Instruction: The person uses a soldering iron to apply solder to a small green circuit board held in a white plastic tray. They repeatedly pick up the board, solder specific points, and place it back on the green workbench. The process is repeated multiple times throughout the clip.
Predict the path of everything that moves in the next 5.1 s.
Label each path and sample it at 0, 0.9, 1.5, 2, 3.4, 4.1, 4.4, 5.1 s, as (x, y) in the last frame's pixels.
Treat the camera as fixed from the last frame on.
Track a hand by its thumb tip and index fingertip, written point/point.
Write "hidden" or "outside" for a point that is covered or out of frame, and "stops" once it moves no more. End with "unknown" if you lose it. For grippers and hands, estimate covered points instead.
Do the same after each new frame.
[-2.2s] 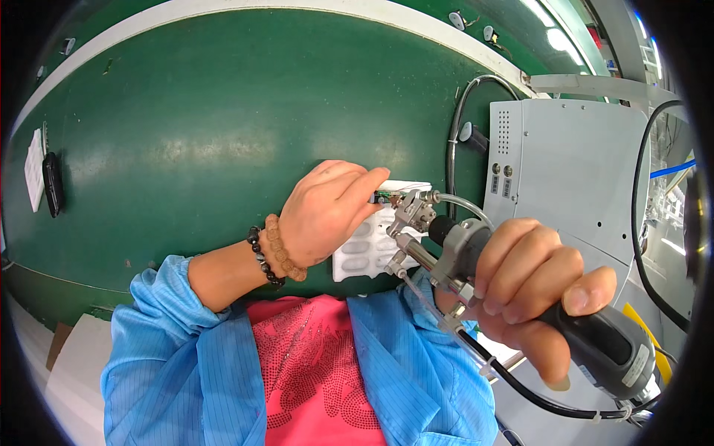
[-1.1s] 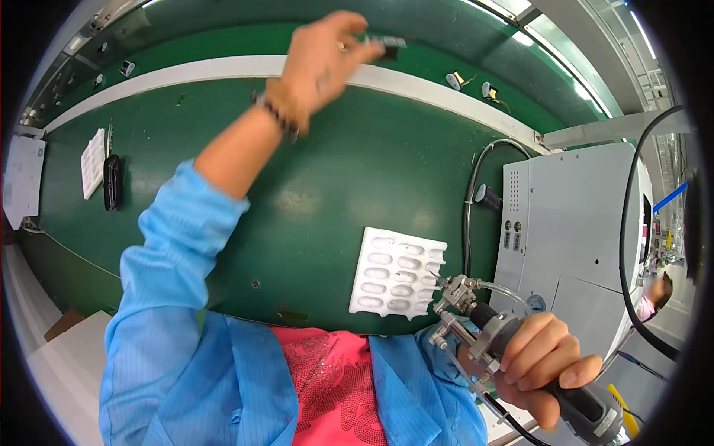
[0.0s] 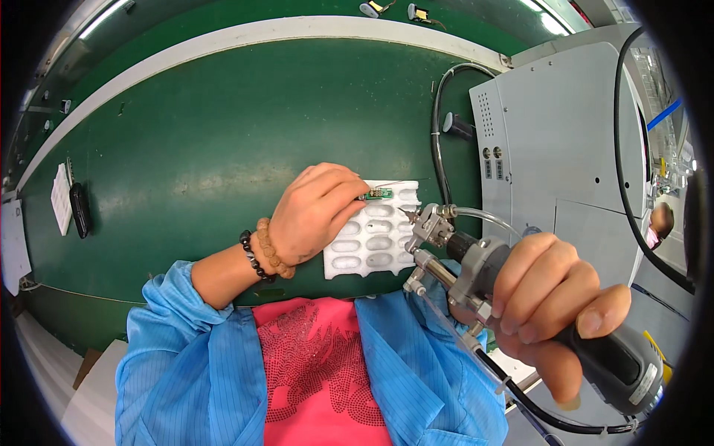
black and grey electric tool with metal feeder head: (530, 299) (461, 224) (545, 317) (553, 302) (542, 311) (493, 218) (471, 201) (562, 319)
small green circuit board in black housing: (375, 194) (307, 156) (293, 158) outside outside hidden hidden hidden
small green circuit board in black housing: (370, 9) (370, 9) (370, 9) (370, 9) (380, 196) (357, 171) (349, 171) (358, 177)
left hand: (361, 207)/(368, 189) (359, 209)/(362, 183) (359, 201)/(360, 172) outside (356, 205)/(371, 185) (355, 202)/(364, 179) (354, 203)/(362, 182) (353, 197)/(356, 173)
right hand: (544, 417)/(588, 328) (499, 362)/(523, 227) (579, 436)/(610, 363) (564, 397)/(592, 318) (546, 428)/(597, 333) (554, 387)/(579, 210) (536, 367)/(557, 188) (592, 434)/(627, 354)

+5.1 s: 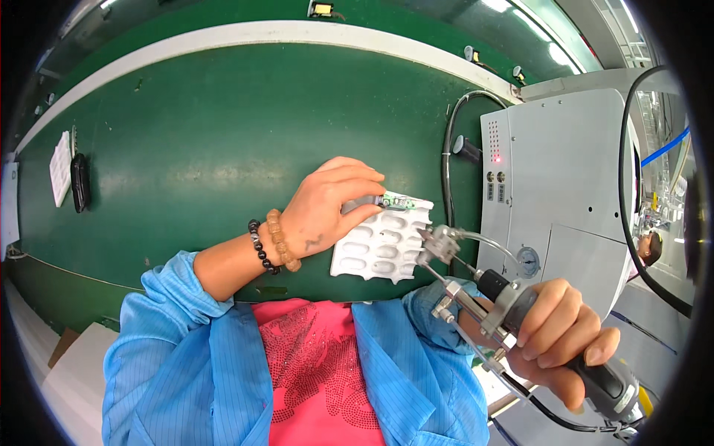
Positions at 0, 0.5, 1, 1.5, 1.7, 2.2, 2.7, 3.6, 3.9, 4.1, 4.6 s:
black and grey electric tool with metal feeder head: (541, 326) (539, 320) (542, 305) (538, 318) (531, 292) (513, 261) (505, 259) (543, 325) (542, 315) (533, 306) (522, 307)
small green circuit board in black housing: (393, 202) outside hidden hidden hidden hidden hidden hidden hidden hidden hidden
small green circuit board in black housing: (321, 9) outside outside (410, 211) (402, 205) (394, 206) (391, 205) (386, 178) outside hidden hidden
left hand: (375, 209)/(379, 188) (362, 18)/(352, 8) (305, 3)/outside (382, 218)/(395, 205) (378, 213)/(390, 194) (378, 219)/(388, 197) (378, 219)/(388, 198) (371, 186)/(371, 163) (381, 53)/(377, 32) (439, 433)/(447, 410) outside
right hand: (564, 417)/(589, 357) (540, 395)/(567, 329) (538, 395)/(569, 323) (540, 404)/(575, 330) (534, 386)/(571, 301) (540, 366)/(565, 265) (533, 359)/(557, 260) (558, 400)/(581, 348) (544, 388)/(570, 329) (539, 392)/(571, 332) (547, 396)/(574, 329)

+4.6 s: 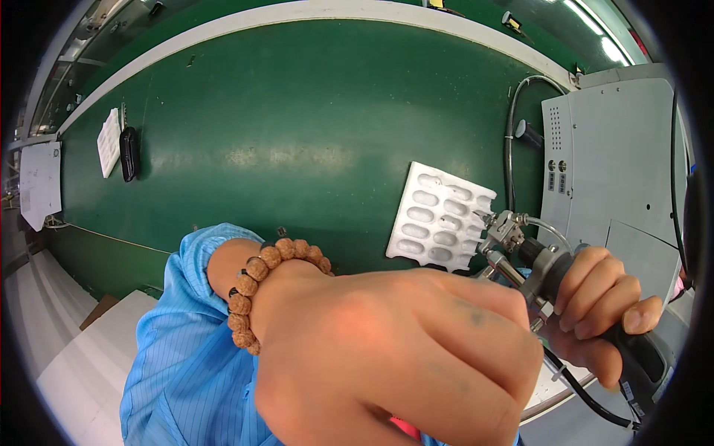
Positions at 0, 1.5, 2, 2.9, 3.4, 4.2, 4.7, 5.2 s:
black and grey electric tool with metal feeder head: (580, 295) (578, 284) (582, 292) (586, 290) (595, 283) (594, 297) (580, 253) (561, 232)
small green circuit board in black housing: (435, 3) (435, 3) (435, 3) (435, 3) outside (452, 192) stops
left hand: outside (434, 359)/(460, 348) (346, 174)/(344, 130) (266, 122)/(270, 121) outside (438, 200)/(449, 178) stops
right hand: (590, 404)/(631, 324) (592, 398)/(631, 317) (584, 392)/(621, 312) (579, 381)/(612, 304) (578, 373)/(611, 300) (593, 391)/(627, 316) (592, 380)/(629, 265) (587, 364)/(619, 239)

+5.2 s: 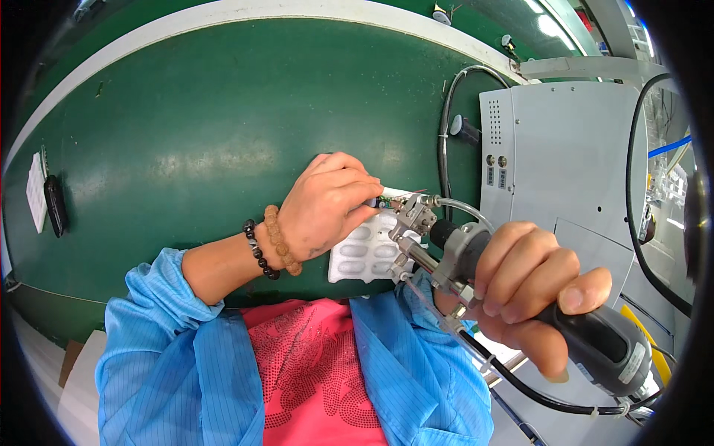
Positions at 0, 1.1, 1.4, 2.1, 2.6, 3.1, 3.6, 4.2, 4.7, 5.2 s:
black and grey electric tool with metal feeder head: (515, 285) (544, 329) (540, 332) (538, 316) (534, 317) (527, 301) (515, 282) (534, 308) (540, 334) (542, 323)
small green circuit board in black housing: (385, 202) (389, 200) (353, 123) hidden hidden hidden hidden hidden hidden hidden
small green circuit board in black housing: outside outside outside outside (414, 217) (401, 211) (392, 205) (397, 209) outside hidden
small green circuit board in black housing: (442, 14) (442, 14) (442, 14) (442, 14) (442, 14) (442, 14) (442, 14) (442, 14) (442, 14) outside
left hand: (370, 215)/(378, 192) (372, 211)/(380, 188) (334, 135)/(331, 108) outside (372, 214)/(387, 197) (373, 211)/(386, 190) (373, 211)/(385, 190) (377, 212)/(386, 193) outside outside
right hand: (540, 395)/(574, 303) (560, 416)/(591, 360) (560, 410)/(583, 361) (547, 394)/(572, 333) (547, 404)/(576, 344) (549, 395)/(579, 321) (544, 383)/(571, 301) (541, 391)/(578, 329) (547, 394)/(569, 344) (537, 389)/(562, 337)

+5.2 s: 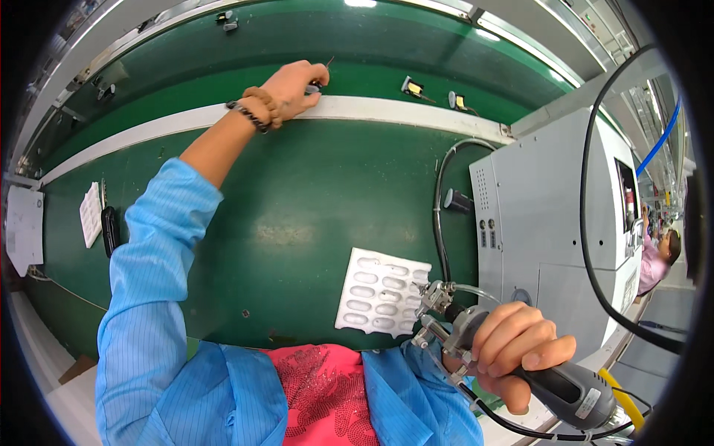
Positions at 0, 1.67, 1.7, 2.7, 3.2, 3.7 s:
black and grey electric tool with metal feeder head: (504, 350) (467, 307) (466, 306) (512, 361) (508, 352) (510, 348)
small green circuit board in black housing: (316, 86) (384, 259) (383, 259) (331, 164) (193, 33) (193, 33)
small green circuit board in black housing: (413, 87) (413, 87) (413, 87) (413, 87) (344, 80) (392, 207)
left hand: (313, 89)/(324, 83) (379, 272)/(384, 254) (378, 272)/(384, 254) (322, 174)/(318, 153) (335, 82)/(346, 67) (368, 209)/(379, 194)
right hand: (505, 419)/(532, 364) (488, 398)/(507, 310) (485, 395)/(504, 309) (526, 435)/(550, 378) (505, 421)/(532, 364) (510, 425)/(537, 364)

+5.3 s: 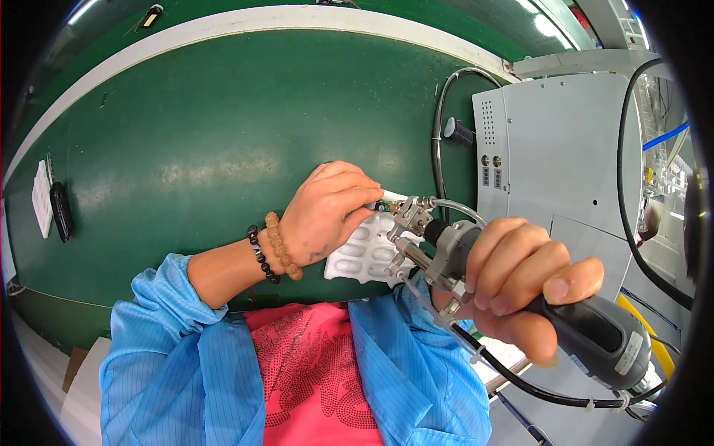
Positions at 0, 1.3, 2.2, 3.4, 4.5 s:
black and grey electric tool with metal feeder head: (511, 281) (539, 330) (539, 331) (516, 257) (552, 322)
small green circuit board in black housing: (385, 205) outside outside hidden hidden
small green circuit board in black housing: outside outside (402, 203) (379, 189) (388, 196)
left hand: (369, 215)/(380, 197) outside (364, 201)/(380, 185) (365, 205)/(376, 182) (367, 199)/(372, 177)
right hand: (532, 376)/(557, 295) (535, 396)/(562, 339) (534, 410)/(565, 351) (532, 356)/(567, 259) (572, 399)/(592, 336)

